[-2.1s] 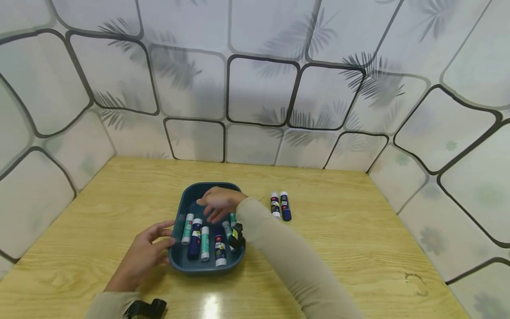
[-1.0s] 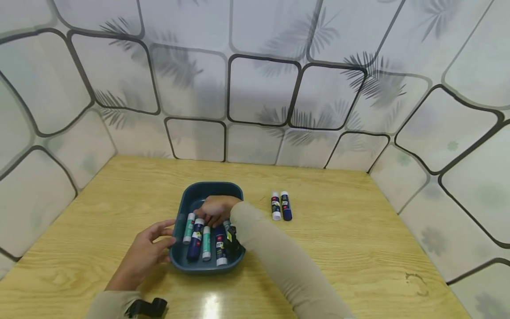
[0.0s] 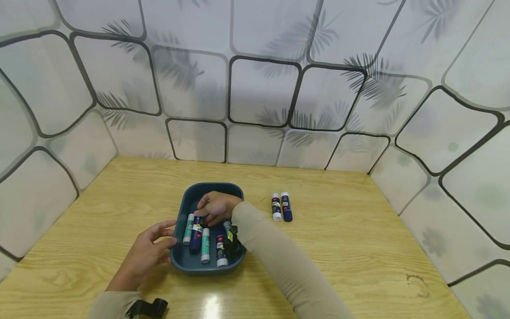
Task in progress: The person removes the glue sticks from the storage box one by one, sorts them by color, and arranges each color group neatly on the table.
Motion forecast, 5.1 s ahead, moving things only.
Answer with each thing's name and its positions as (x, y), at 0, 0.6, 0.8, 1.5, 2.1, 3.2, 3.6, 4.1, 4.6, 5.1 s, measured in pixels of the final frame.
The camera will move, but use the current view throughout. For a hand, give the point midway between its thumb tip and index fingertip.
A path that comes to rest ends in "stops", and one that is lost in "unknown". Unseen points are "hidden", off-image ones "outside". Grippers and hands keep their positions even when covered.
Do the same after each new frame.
dark blue glue stick with white end: (196, 234) (197, 228) (198, 225) (212, 202) (233, 191) (265, 191) (272, 191) (281, 191) (290, 193) (296, 195)
right hand: (197, 212) (195, 214) (197, 209) (210, 186) (227, 175) (261, 181) (268, 181) (279, 183) (287, 184) (294, 187)

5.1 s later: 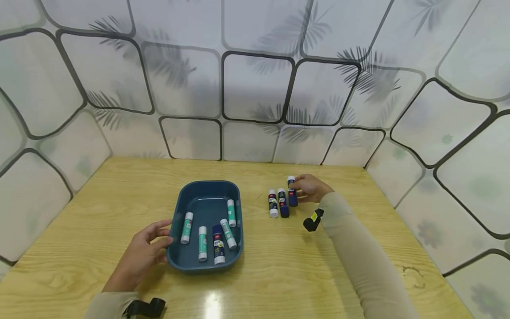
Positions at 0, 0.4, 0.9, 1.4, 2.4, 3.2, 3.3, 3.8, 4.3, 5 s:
dark blue glue stick with white end: (292, 191) (294, 195) (293, 199) (292, 200) stops
right hand: (290, 184) (292, 187) (292, 191) (291, 192) (290, 194) (292, 192) (293, 191) (294, 181) (284, 173) (260, 176)

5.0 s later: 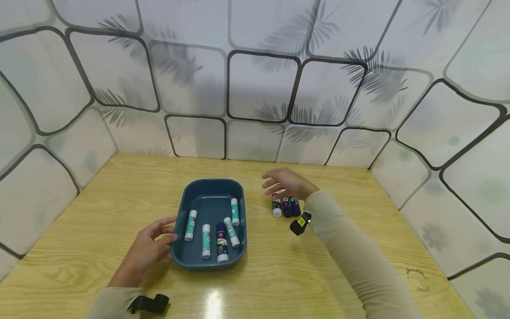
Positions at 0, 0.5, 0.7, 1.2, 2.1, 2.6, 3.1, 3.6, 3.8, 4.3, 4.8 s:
dark blue glue stick with white end: (222, 242) (222, 242) (222, 242) (222, 242) (222, 242) (216, 244) (209, 231) (206, 226) stops
right hand: (264, 175) (247, 182) (242, 184) (223, 196) (213, 220) (204, 224) (202, 214) (205, 205) (205, 208) (205, 216) (203, 214)

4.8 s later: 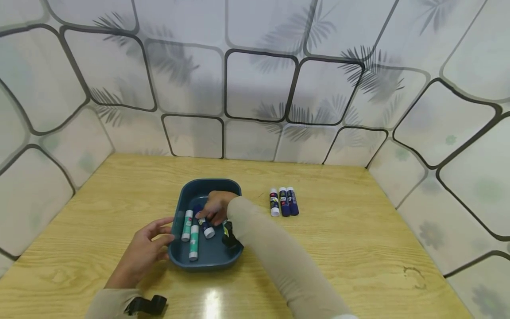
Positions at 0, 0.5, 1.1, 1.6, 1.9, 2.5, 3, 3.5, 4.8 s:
dark blue glue stick with white end: (205, 223) (204, 221) (208, 205) (218, 194) (228, 189) (256, 185) (277, 187) (292, 193) (302, 201)
right hand: (201, 214) (200, 213) (204, 201) (215, 189) (226, 182) (254, 177) (277, 180) (292, 185) (301, 194)

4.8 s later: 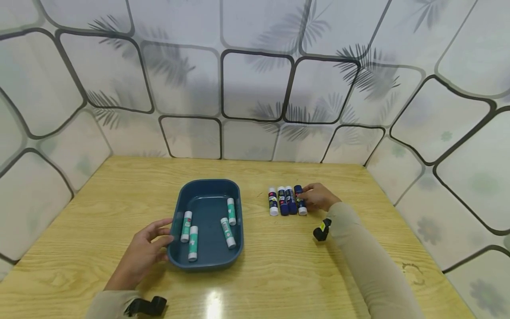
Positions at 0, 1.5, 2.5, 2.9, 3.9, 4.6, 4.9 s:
right hand: (299, 194) (298, 193) (285, 174) (268, 173) (222, 182) (201, 196) (195, 201)

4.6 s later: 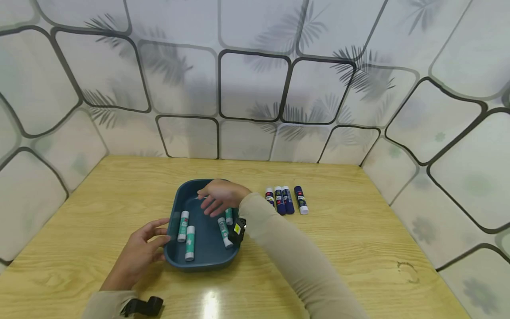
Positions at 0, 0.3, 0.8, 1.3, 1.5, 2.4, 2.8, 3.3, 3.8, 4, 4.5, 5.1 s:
green and white glue stick: (183, 226) (183, 226) (183, 226) (183, 227) (181, 228) (182, 226) (185, 219) (192, 208) (209, 196) (221, 192) (245, 191) (261, 197)
right hand: (198, 196) (192, 201) (184, 207) (184, 209) (181, 214) (180, 217) (183, 209) (188, 197) (207, 184) (218, 180) (241, 179) (259, 186)

